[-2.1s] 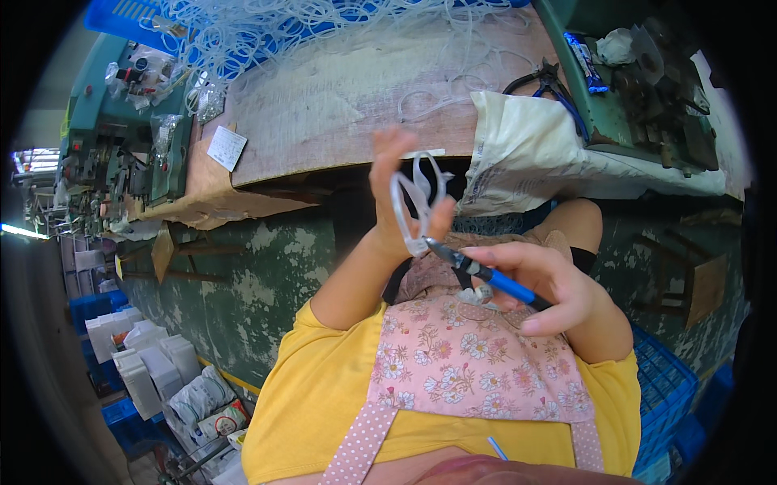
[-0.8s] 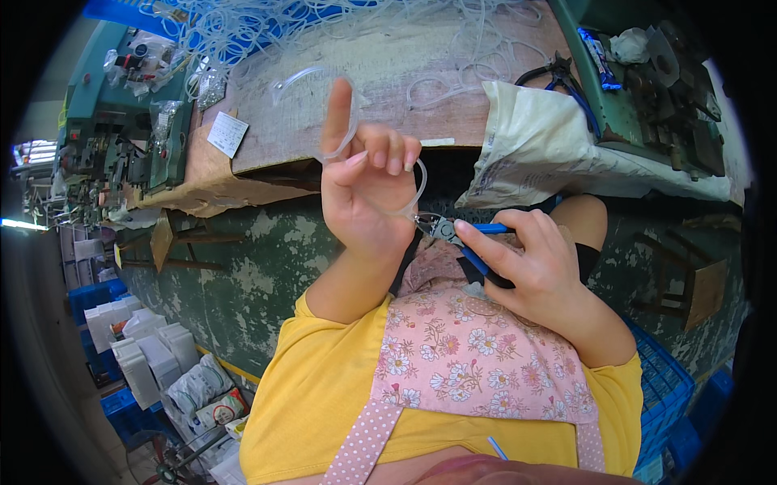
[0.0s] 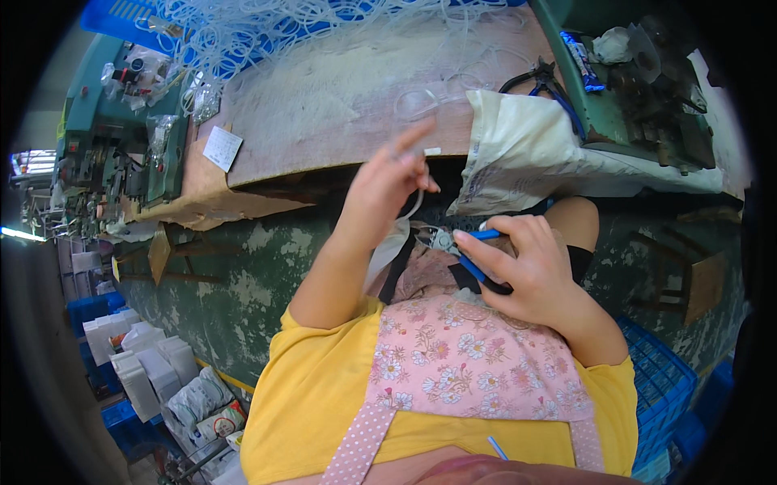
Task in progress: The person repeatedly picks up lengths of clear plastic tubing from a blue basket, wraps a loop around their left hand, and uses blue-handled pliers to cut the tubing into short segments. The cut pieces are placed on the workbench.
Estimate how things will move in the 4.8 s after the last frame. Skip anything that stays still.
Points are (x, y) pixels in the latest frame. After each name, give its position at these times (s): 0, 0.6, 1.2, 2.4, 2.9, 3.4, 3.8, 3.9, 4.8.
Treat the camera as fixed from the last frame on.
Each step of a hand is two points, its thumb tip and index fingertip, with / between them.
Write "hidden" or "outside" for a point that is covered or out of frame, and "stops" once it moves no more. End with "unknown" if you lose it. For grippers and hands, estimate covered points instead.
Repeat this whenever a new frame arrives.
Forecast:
blue-handled cutting pliers: (456, 244) (475, 250) (452, 234) (498, 221) (447, 241) (453, 234) (472, 235) (456, 236) (464, 220)
clear plastic eyeglass frame: hidden (437, 30) (351, 146) (359, 159) (335, 162) (387, 142) (396, 135) (395, 135) hidden
clear plastic eyeglass frame: (437, 95) (437, 95) (437, 95) (437, 95) (437, 95) (437, 95) (437, 95) (437, 95) (359, 127)
left hand: (418, 165)/(434, 133) (449, 43)/(433, 26) (328, 159)/(339, 152) (389, 196)/(337, 125) (342, 209)/(312, 118) (363, 178)/(394, 100) (375, 162)/(412, 99) (371, 161)/(412, 102) (315, 124)/(357, 113)
right hand: (489, 280)/(461, 237) (493, 289)/(477, 240) (482, 274)/(454, 228) (511, 308)/(484, 212) (475, 282)/(448, 238) (489, 256)/(457, 231) (489, 267)/(471, 220) (485, 270)/(459, 229) (480, 272)/(473, 203)

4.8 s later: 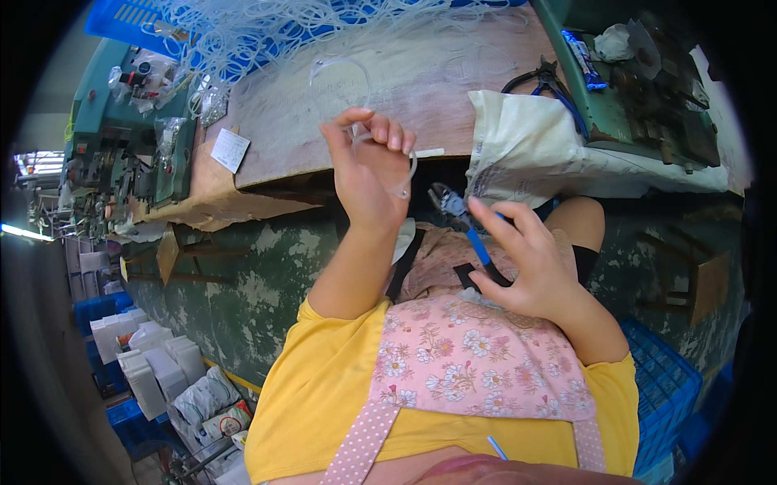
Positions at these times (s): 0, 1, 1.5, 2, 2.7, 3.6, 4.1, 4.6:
blue-handled cutting pliers: (466, 219) (531, 223) (460, 230) (453, 239) (453, 240) (496, 232) (483, 246) (471, 222)
clear plastic eyeglass frame: (362, 129) (452, 173) (372, 121) (353, 151) (362, 148) hidden hidden hidden
clear plastic eyeglass frame: hidden hidden hidden hidden hidden hidden (463, 69) (360, 115)
left hand: (319, 126)/(359, 115) (439, 197)/(388, 130) (386, 168)/(359, 103) (342, 197)/(331, 110) (344, 192)/(348, 108) (439, 174)/(444, 144) (454, 78)/(467, 69) (305, 102)/(362, 67)
right hand: (482, 271)/(475, 202) (584, 315)/(507, 209) (490, 277)/(466, 225) (482, 285)/(453, 234) (486, 274)/(452, 235) (499, 278)/(490, 225) (496, 290)/(483, 237) (487, 271)/(472, 214)

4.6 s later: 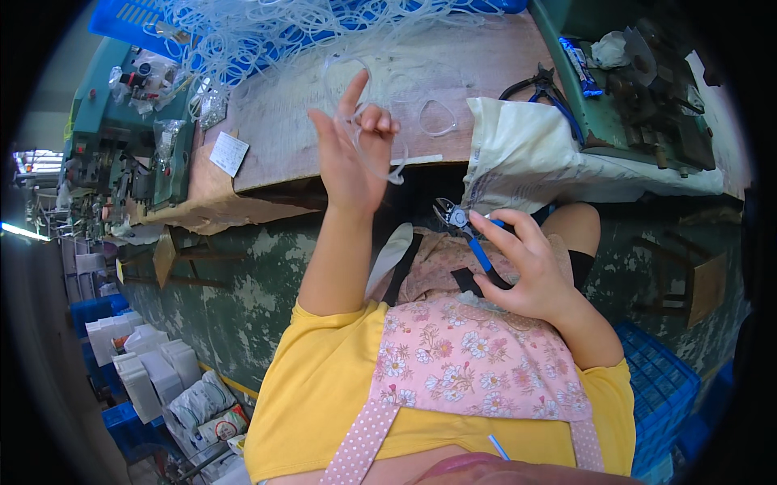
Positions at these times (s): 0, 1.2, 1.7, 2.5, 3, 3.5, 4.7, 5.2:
blue-handled cutting pliers: (469, 227) (471, 237) (488, 255) (450, 238) (457, 236) (461, 239) (454, 244) (453, 248)
clear plastic eyeglass frame: (361, 121) (408, 149) (442, 205) (351, 160) (409, 146) (435, 152) hidden hidden
clear plastic eyeglass frame: (427, 105) (427, 105) (427, 105) (427, 105) (427, 105) (427, 105) (372, 151) (382, 153)
left hand: (307, 107)/(363, 74) (361, 116)/(434, 101) (445, 212)/(397, 143) (316, 189)/(331, 128) (367, 150)/(411, 113) (393, 150)/(442, 136) (305, 144)/(370, 92) (311, 148)/(384, 98)
right hand: (484, 275)/(469, 219) (493, 273)/(470, 230) (518, 318)/(477, 232) (482, 282)/(451, 232) (495, 260)/(459, 231) (493, 272)/(467, 235) (485, 280)/(457, 238) (486, 285)/(457, 244)

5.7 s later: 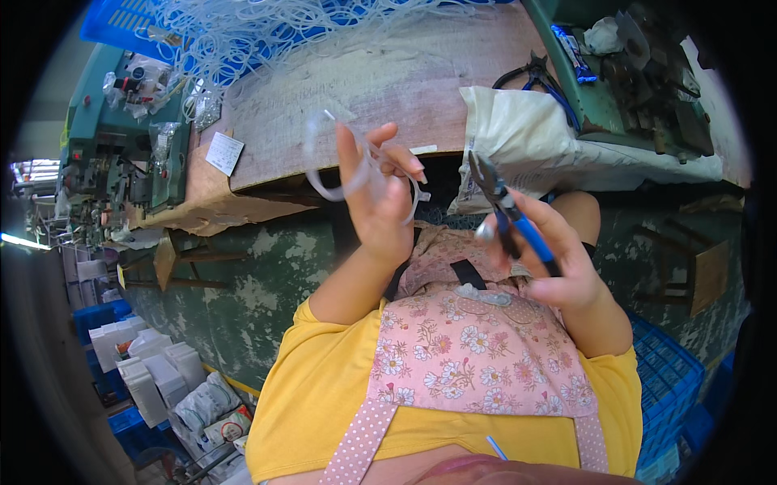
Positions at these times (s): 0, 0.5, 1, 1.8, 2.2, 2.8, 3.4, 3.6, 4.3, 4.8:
blue-handled cutting pliers: (509, 211) (448, 234) (450, 233) (470, 233) (478, 234) (451, 233) (448, 234) (454, 231) (476, 256) (449, 235)
clear plastic eyeglass frame: (362, 164) (339, 154) (374, 143) hidden hidden hidden hidden hidden hidden hidden
clear plastic eyeglass frame: hidden hidden hidden hidden (421, 67) (359, 150) (355, 150) (395, 144) (409, 155) (355, 158)
left hand: (395, 191)/(336, 127) (334, 201)/(314, 112) (348, 182)/(365, 97) (420, 124)/(428, 100) (411, 75)/(422, 51) (312, 132)/(366, 86) (296, 140)/(360, 83) (346, 110)/(423, 87) (379, 194)/(329, 113) (313, 151)/(349, 97)
right hand: (523, 292)/(490, 196) (479, 273)/(452, 230) (485, 258)/(453, 231) (489, 273)/(468, 227) (491, 277)/(480, 222) (479, 271)/(453, 226) (482, 268)/(448, 231) (494, 253)/(458, 228) (507, 306)/(467, 238) (481, 274)/(456, 226)

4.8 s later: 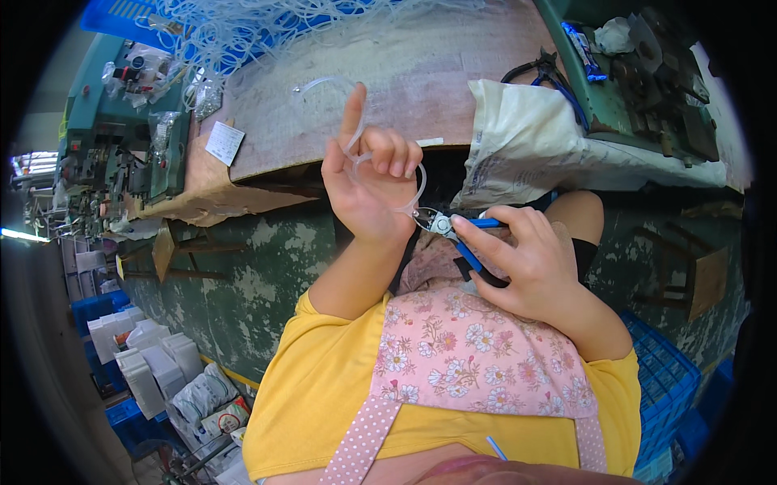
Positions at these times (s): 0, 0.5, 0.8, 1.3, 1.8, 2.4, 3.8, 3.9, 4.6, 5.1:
blue-handled cutting pliers: (455, 230) (453, 235) (454, 237) (457, 236) (461, 238) (478, 236) (501, 207) (502, 206) (453, 234) (454, 233)
clear plastic eyeglass frame: (361, 149) (347, 159) (344, 165) (390, 144) (404, 139) hidden hidden hidden hidden hidden
clear plastic eyeglass frame: hidden hidden hidden hidden hidden hidden (327, 55) (324, 58) (340, 98) (359, 148)
left hand: (317, 140)/(355, 86) (301, 155)/(335, 88) (298, 163)/(331, 93) (356, 118)/(421, 86) (377, 108)/(444, 84) (444, 44)/(427, 5) (298, 26)/(311, 22) (295, 33)/(314, 26) unknown
right hand: (486, 271)/(463, 222) (486, 274)/(455, 229) (485, 277)/(454, 233) (497, 263)/(459, 233) (492, 270)/(468, 233) (503, 276)/(485, 226) (503, 260)/(501, 190) (502, 259)/(500, 187) (484, 275)/(453, 229) (493, 266)/(454, 229)

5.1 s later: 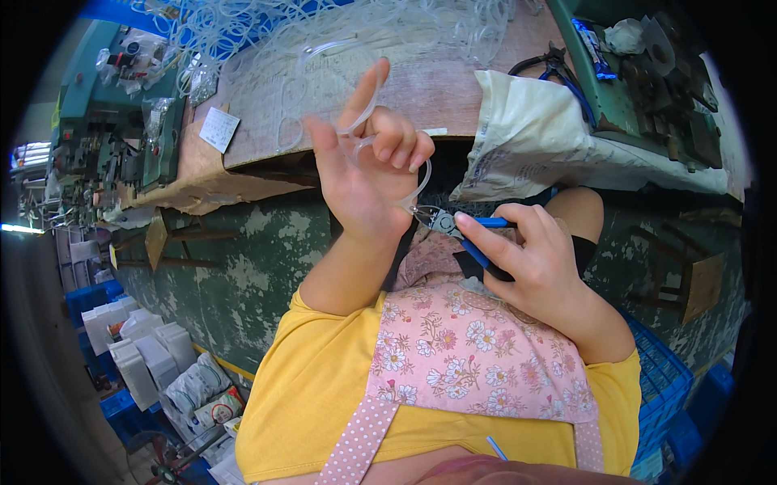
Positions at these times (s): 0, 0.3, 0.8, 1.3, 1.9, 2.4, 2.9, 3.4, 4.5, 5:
blue-handled cutting pliers: (458, 227) (467, 224) (468, 230) (521, 197) (458, 222) (463, 219) (474, 230) (495, 231) (450, 233) (460, 225)
clear plastic eyeglass frame: (362, 135) (413, 122) (443, 126) (373, 126) (349, 131) (394, 112) (433, 138) hidden hidden hidden
clear plastic eyeglass frame: (291, 116) (291, 116) (291, 116) (291, 116) (291, 116) (291, 116) (291, 116) (283, 108) (347, 124) (419, 128)
left hand: (293, 120)/(383, 61) (365, 78)/(459, 73) (382, 81)/(478, 88) (368, 162)/(353, 90) (336, 171)/(325, 83) (354, 137)/(392, 64) (418, 157)/(453, 117) (301, 105)/(281, 102) (335, 137)/(337, 102) (405, 117)/(430, 92)
right hand: (495, 262)/(459, 224) (501, 253)/(474, 219) (501, 269)/(475, 222) (516, 263)/(510, 167) (490, 265)/(462, 216) (498, 252)/(466, 212) (503, 261)/(471, 221) (504, 267)/(489, 209) (484, 279)/(454, 231) (501, 250)/(466, 223)

